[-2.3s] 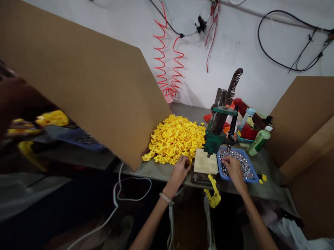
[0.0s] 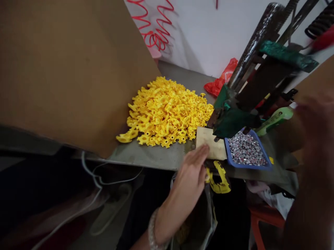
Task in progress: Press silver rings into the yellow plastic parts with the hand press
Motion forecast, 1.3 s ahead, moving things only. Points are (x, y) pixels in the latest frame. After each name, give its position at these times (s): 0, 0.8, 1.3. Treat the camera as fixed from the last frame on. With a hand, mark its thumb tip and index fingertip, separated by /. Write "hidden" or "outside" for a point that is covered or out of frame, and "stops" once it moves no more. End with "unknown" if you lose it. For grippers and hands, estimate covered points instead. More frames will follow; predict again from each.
press lever with red knob: (324, 40) (287, 48) (287, 48)
left hand: (200, 160)/(211, 145) (211, 149)/(211, 140) (215, 152)/(216, 143)
right hand: (294, 115)/(291, 106) (237, 143)/(235, 142) (230, 150)/(224, 148)

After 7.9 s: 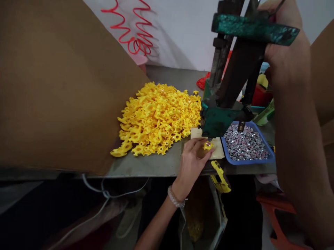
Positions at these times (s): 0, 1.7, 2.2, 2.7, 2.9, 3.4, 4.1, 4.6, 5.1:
press lever with red knob: hidden hidden (266, 24) (266, 24) (266, 24) (266, 24) (266, 24) (268, 21) (271, 17)
yellow plastic part: hidden hidden hidden (184, 148) (184, 141) (211, 148) (209, 146) (209, 144) (201, 200)
small silver ring: hidden hidden hidden hidden (234, 142) (216, 144) hidden hidden hidden
left hand: (211, 149)/(208, 141) (214, 158)/(209, 148) (186, 134)/(190, 130) (185, 153)/(190, 149) (185, 146)/(187, 136) (212, 152)/(210, 144) (211, 150)/(201, 131) (211, 149)/(201, 131) (185, 147)/(190, 135)

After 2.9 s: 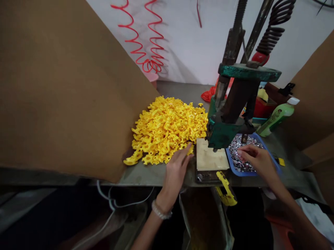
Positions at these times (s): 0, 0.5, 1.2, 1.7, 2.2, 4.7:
yellow plastic part: (190, 151) (216, 157) (215, 155) (214, 154) (207, 211) hidden
small silver ring: (239, 152) (221, 154) hidden hidden hidden hidden
left hand: (192, 155)/(194, 146) (218, 162)/(216, 153) (217, 160)/(207, 142) (217, 158)/(207, 141) (192, 156)/(197, 145) (205, 161)/(205, 154)
right hand: (237, 151)/(237, 152) (220, 155)/(221, 157) (240, 140)/(239, 149) unknown

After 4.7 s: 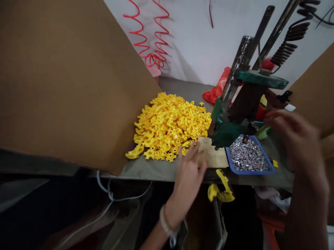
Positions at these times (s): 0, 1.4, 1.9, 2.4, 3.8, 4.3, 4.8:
press lever with red knob: (268, 65) (268, 65) (281, 60) (295, 56) (295, 56) (283, 59) (268, 63)
yellow plastic part: hidden (214, 155) (213, 152) (214, 179) hidden hidden hidden
yellow plastic part: hidden hidden hidden hidden (214, 154) (213, 151) (206, 194)
left hand: (206, 158)/(206, 151) (217, 160)/(210, 145) (217, 156)/(209, 143) (208, 166)/(210, 149) (217, 159)/(215, 150) (217, 155)/(214, 147) (191, 157)/(197, 147)

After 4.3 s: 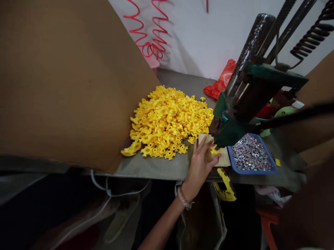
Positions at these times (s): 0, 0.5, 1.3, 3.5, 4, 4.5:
press lever with red knob: (304, 46) (288, 50) stops
yellow plastic part: (215, 150) (207, 195) hidden hidden hidden hidden
yellow plastic part: hidden hidden (214, 151) (201, 190) hidden hidden
left hand: (219, 154)/(216, 146) (192, 156)/(198, 145) (214, 159)/(217, 152) (190, 149)/(199, 141) (189, 152)/(193, 146) (195, 147)/(193, 137)

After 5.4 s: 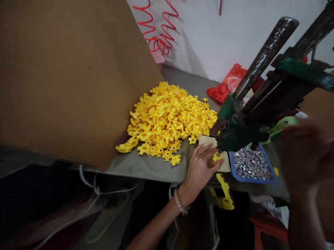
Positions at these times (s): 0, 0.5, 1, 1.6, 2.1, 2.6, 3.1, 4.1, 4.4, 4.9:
yellow plastic part: (218, 158) (217, 156) (189, 219) hidden hidden hidden hidden hidden hidden hidden
yellow plastic part: (176, 160) (176, 160) (178, 158) (214, 156) (214, 159) (215, 154) (212, 186) hidden hidden hidden
yellow plastic part: hidden hidden hidden hidden (192, 140) (192, 140) (192, 140) (193, 142) (192, 148) (190, 146)
left hand: (222, 160)/(220, 151) (221, 158)/(219, 150) (182, 162)/(186, 151) (214, 164)/(219, 151) (221, 165)/(221, 155) (221, 160)/(217, 152) (213, 175)/(219, 162) (192, 143)/(196, 137) (193, 154)/(200, 148) (191, 151)/(193, 148)

